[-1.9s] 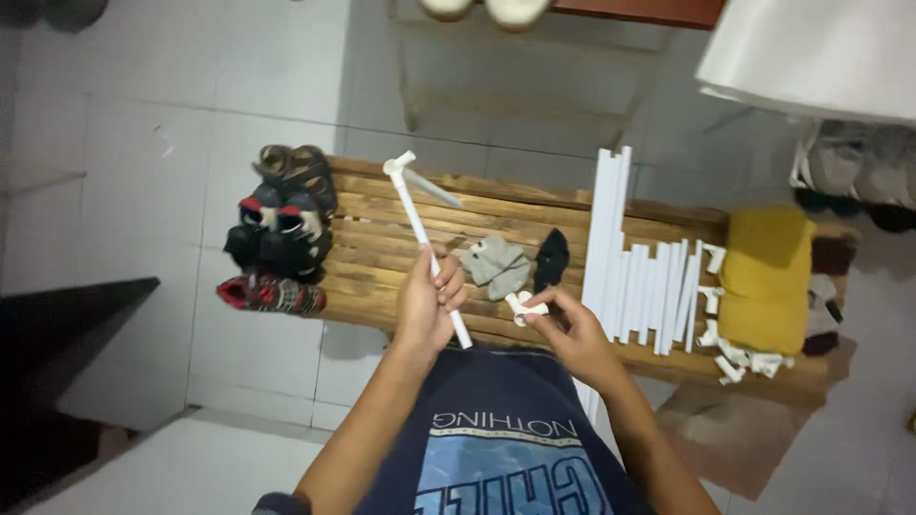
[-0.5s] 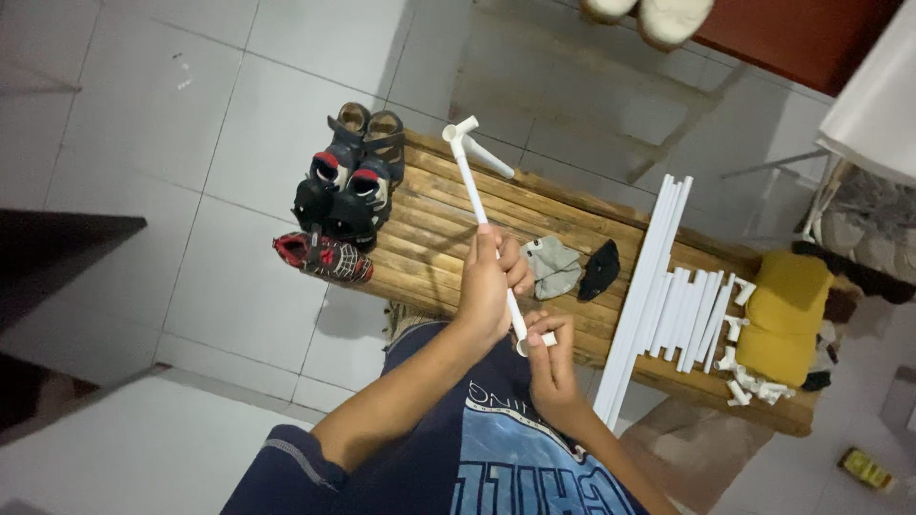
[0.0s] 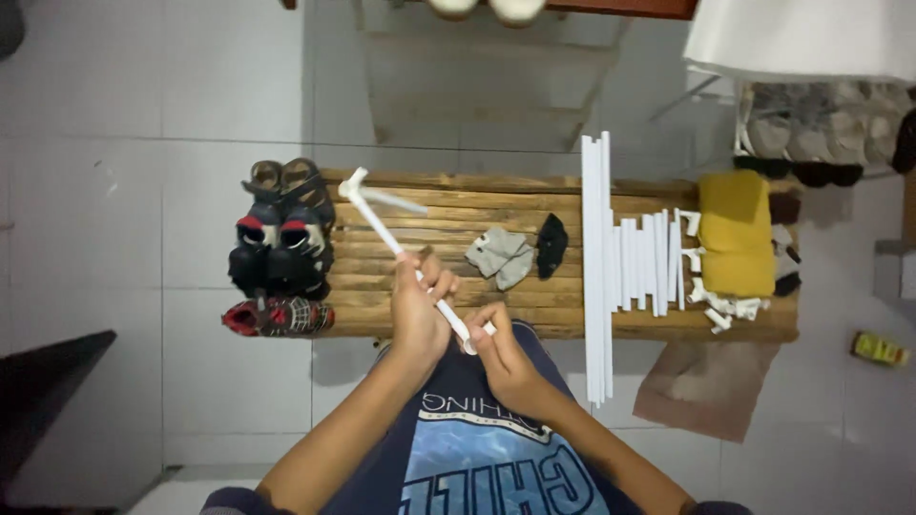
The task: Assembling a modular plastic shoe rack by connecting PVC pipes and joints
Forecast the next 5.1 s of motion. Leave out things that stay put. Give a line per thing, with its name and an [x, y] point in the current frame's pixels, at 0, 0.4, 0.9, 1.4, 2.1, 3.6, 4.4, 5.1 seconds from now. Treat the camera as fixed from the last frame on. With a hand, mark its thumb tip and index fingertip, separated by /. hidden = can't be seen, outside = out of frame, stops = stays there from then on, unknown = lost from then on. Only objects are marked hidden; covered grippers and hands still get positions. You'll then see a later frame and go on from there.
white pipe with corner joint and leg: [401, 253] [428, 266] [437, 272] [453, 274] [404, 244] [375, 232] [308, 246] [267, 251]
white plastic corner joint: [474, 339] [469, 338] [465, 342] [474, 336] [423, 289] [385, 313] hidden hidden
short white pipe: hidden hidden hidden hidden [508, 272] [462, 323] [364, 314] [337, 314]
left hand: [405, 252]/[419, 267] [434, 270]/[446, 280] [452, 280]/[451, 288] [470, 287]/[466, 292] [410, 249]/[410, 247] [379, 248]/[388, 250] [312, 266]/[328, 269] [271, 281]/[262, 277]
right hand: [476, 330]/[472, 332] [505, 306]/[490, 306] [616, 279]/[620, 274] [620, 280]/[629, 276] [543, 288]/[530, 276] [465, 346]/[458, 328] [456, 324]/[455, 314] [458, 321]/[458, 311]

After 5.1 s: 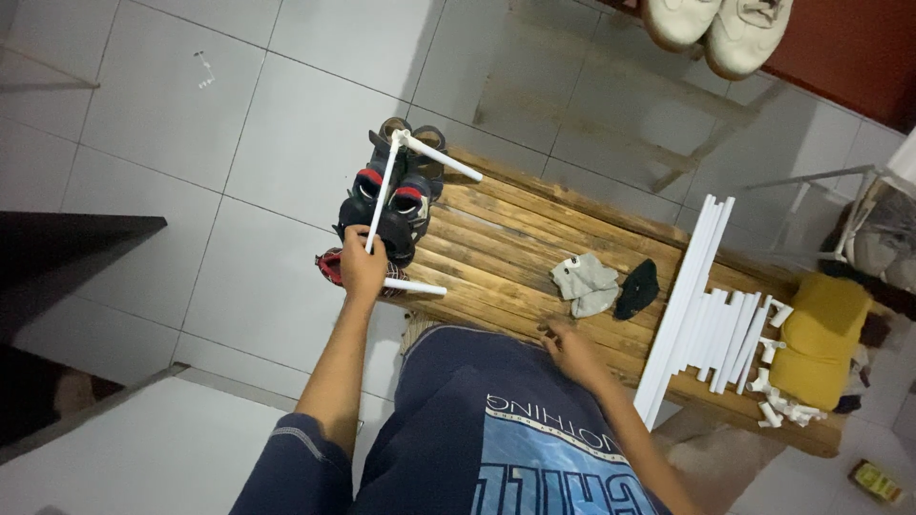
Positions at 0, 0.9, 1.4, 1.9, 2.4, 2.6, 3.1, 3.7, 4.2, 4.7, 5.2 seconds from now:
short white pipe: hidden hidden [702, 326] [702, 326] [721, 338] [674, 316] [596, 310] [601, 319] [670, 337] [665, 347] [664, 367]
white plastic corner joint: [770, 348] [770, 348] [770, 348] [770, 348] [770, 348] [770, 348] [770, 348] [771, 338] [763, 318] [752, 323] [750, 338]
left hand: [376, 239]/[368, 232] [494, 293]/[498, 284] [527, 342]/[520, 337] [542, 354]/[534, 348] [591, 342]/[584, 340] [667, 331]/[650, 301] [614, 297]/[609, 302] [611, 316]/[602, 326] [692, 336]/[690, 320] [689, 348]/[704, 329] [688, 365]/[702, 348]
right hand: [539, 336]/[539, 326] [590, 341]/[587, 332] [695, 368]/[684, 367] [695, 364]/[703, 368] [710, 369]/[709, 365] [679, 355]/[682, 345] [722, 331]/[715, 314] [775, 344]/[777, 343] [779, 321]/[783, 320] [753, 330]/[768, 335] [732, 334]/[735, 310]

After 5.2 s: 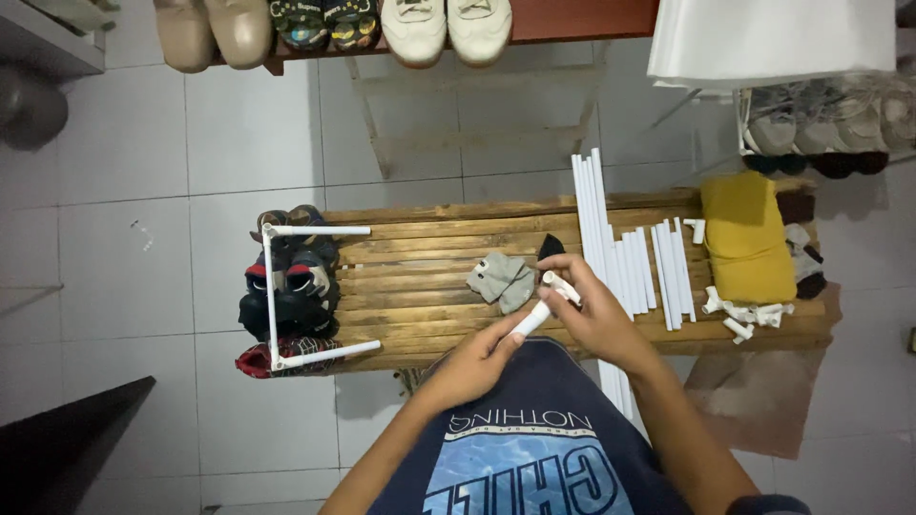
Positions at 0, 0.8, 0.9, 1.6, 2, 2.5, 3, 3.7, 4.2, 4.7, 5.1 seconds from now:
short white pipe: [511, 340] [471, 360] [469, 362] [466, 361] [480, 354] [485, 259] [463, 268] [538, 277] [496, 338] [472, 344] [486, 344]
white plastic corner joint: [558, 285] [534, 266] [523, 269] [532, 278] [706, 266] [598, 286] [570, 290] [617, 270] [529, 282] [477, 277] [484, 281]
left hand: [518, 332]/[536, 309] [493, 321]/[518, 306] [489, 320]/[512, 306] [494, 323]/[518, 314] [506, 310]/[522, 310] [443, 220]/[465, 213] [401, 219]/[418, 259] [450, 250]/[450, 244] [529, 292]/[530, 309] [489, 283]/[500, 290] [499, 285]/[508, 293]
right hand: [544, 288]/[541, 265] [497, 259]/[500, 277] [491, 261]/[496, 277] [510, 274]/[509, 272] [722, 243]/[716, 253] [616, 273]/[607, 274] [551, 282]/[558, 287] [600, 267]/[617, 248] [563, 300]/[565, 264] [667, 306]/[664, 303] [672, 290]/[675, 280]

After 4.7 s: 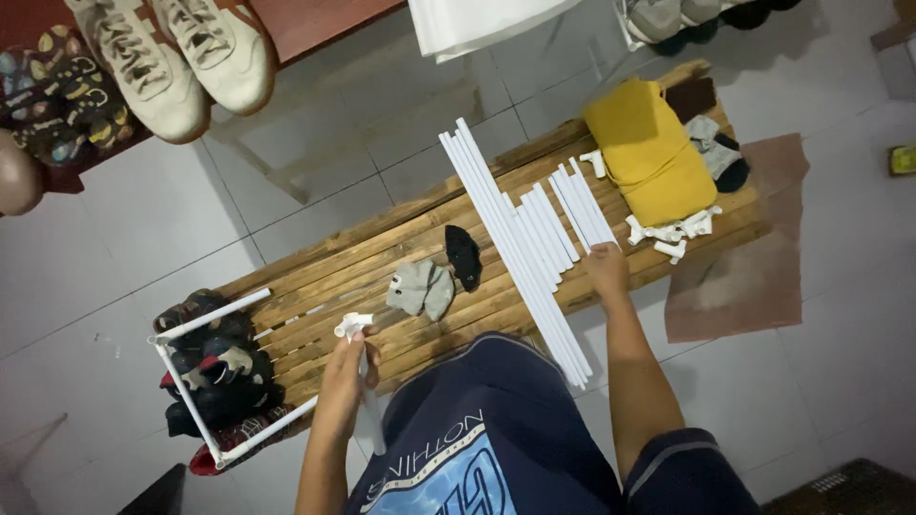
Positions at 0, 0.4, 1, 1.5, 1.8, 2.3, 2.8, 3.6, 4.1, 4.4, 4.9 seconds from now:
short white pipe: [366, 398] [377, 395] [391, 402] [391, 397] [386, 383] [363, 365] [340, 377] [299, 397] [296, 394] hidden hidden
white plastic corner joint: [353, 325] [362, 326] [377, 335] [374, 329] [364, 321] [303, 343] [295, 350] [277, 368] [264, 370] [261, 366] [251, 377]
thin white pipe: [595, 205] [595, 205] [595, 205] [612, 189] [546, 245] [387, 343] [369, 371] [364, 382] [353, 387] [354, 388] [348, 396]
left hand: [358, 334]/[380, 330] [367, 333]/[389, 330] [383, 343]/[399, 337] [374, 337]/[398, 331] [358, 333]/[387, 347] [330, 341]/[322, 337] [312, 349]/[317, 343] [306, 372]/[311, 360] [299, 374]/[307, 363] [291, 371]/[296, 360] [290, 387]/[292, 371]
right hand: [589, 254]/[588, 251] [589, 236]/[589, 225] [610, 233]/[604, 231] [615, 227]/[617, 224] [544, 266]/[545, 267] [431, 356]/[414, 338] [413, 395]/[404, 374] [405, 426]/[402, 400] [400, 436]/[401, 413] [404, 433]/[393, 414] [404, 428]/[385, 429]

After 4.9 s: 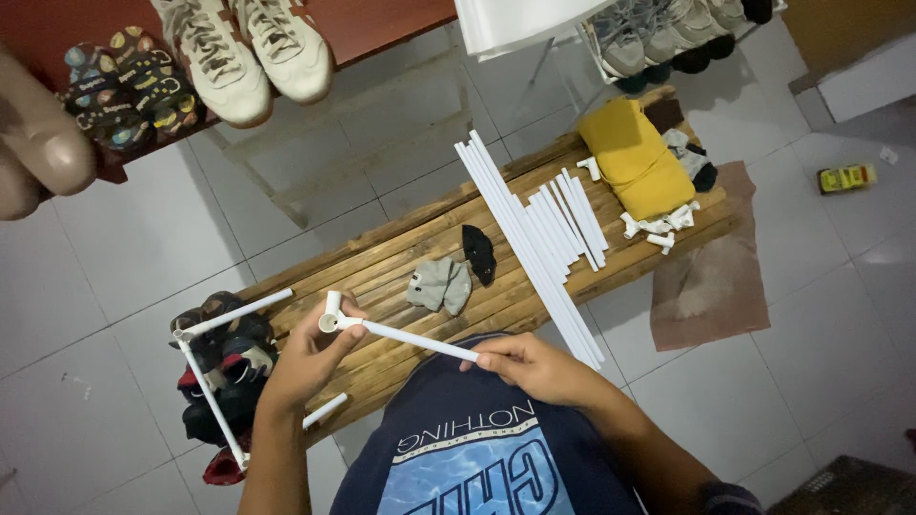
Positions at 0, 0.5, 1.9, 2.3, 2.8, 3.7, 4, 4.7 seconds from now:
short white pipe: hidden hidden [389, 247] [353, 259] [383, 250] [391, 240] [395, 247] [398, 257]
white plastic corner joint: [332, 318] [338, 284] [357, 246] [326, 250] [356, 250] [355, 239] [359, 244] [361, 252]
thin white pipe: [418, 340] [421, 317] [423, 316] [394, 322] [420, 316] [419, 301] [422, 311] [419, 321]
white plastic corner joint: [590, 167] [590, 167] [590, 167] [590, 167] [590, 167] [593, 179] [557, 272] [533, 291]
bunch of long white pipes: [530, 252] [530, 252] [530, 252] [530, 252] [530, 252] [530, 252] [530, 252] [512, 245]
left hand: [369, 326]/[367, 315] [335, 270]/[366, 279] [412, 298]/[424, 291] [379, 296]/[390, 298] [400, 292]/[414, 296] [397, 286]/[412, 274] [402, 292]/[413, 283] [401, 301]/[413, 293]
right hand: [481, 356]/[460, 362] [484, 350]/[468, 322] [449, 341]/[436, 327] [566, 254]/[562, 252] [630, 212]/[629, 204] [585, 185]/[593, 174] [562, 276]/[556, 267] [546, 295]/[535, 285]

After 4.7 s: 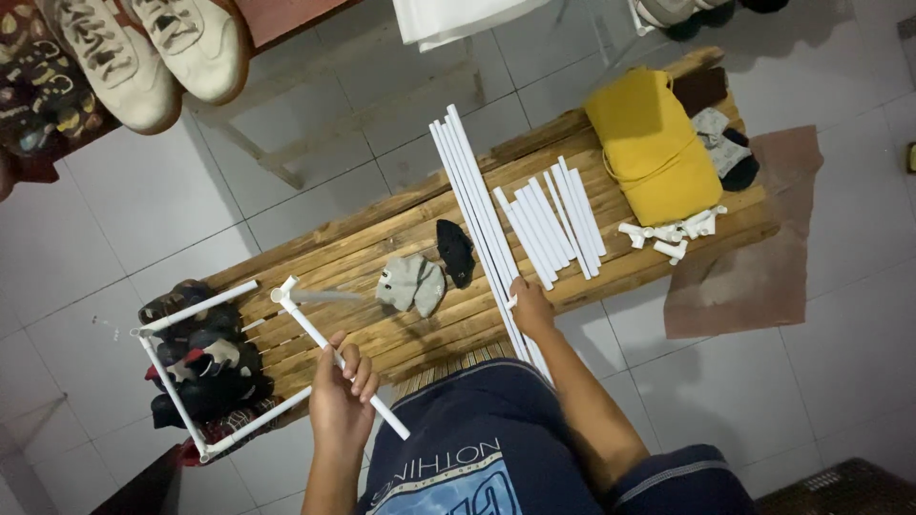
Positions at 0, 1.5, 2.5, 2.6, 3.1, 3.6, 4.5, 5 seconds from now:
short white pipe: [329, 296] [305, 308] [250, 320] [236, 329] [210, 365] [237, 365] [236, 355] [267, 321]
white plastic corner joint: [283, 293] [262, 305] [210, 313] [193, 325] [163, 365] [189, 367] [188, 360] [218, 322]
thin white pipe: [348, 370] [338, 375] [313, 355] [304, 360] [288, 370] [298, 371] [299, 365] [306, 349]
white plastic corner joint: [512, 300] [575, 278] [403, 372] [399, 379] [388, 385] [384, 389] [376, 382] [373, 383]
left hand: [330, 347]/[343, 339] [318, 353]/[329, 344] [283, 343]/[293, 325] [270, 349]/[279, 330] [244, 365]/[253, 351] [262, 365]/[270, 358] [262, 361]/[270, 348] [303, 344]/[316, 343]
right hand: [526, 307]/[514, 296] [578, 284]/[577, 255] [391, 390]/[381, 372] [387, 398]/[377, 381] [372, 399]/[363, 381] [367, 404]/[356, 371] [375, 404]/[352, 366] [376, 404]/[359, 372]

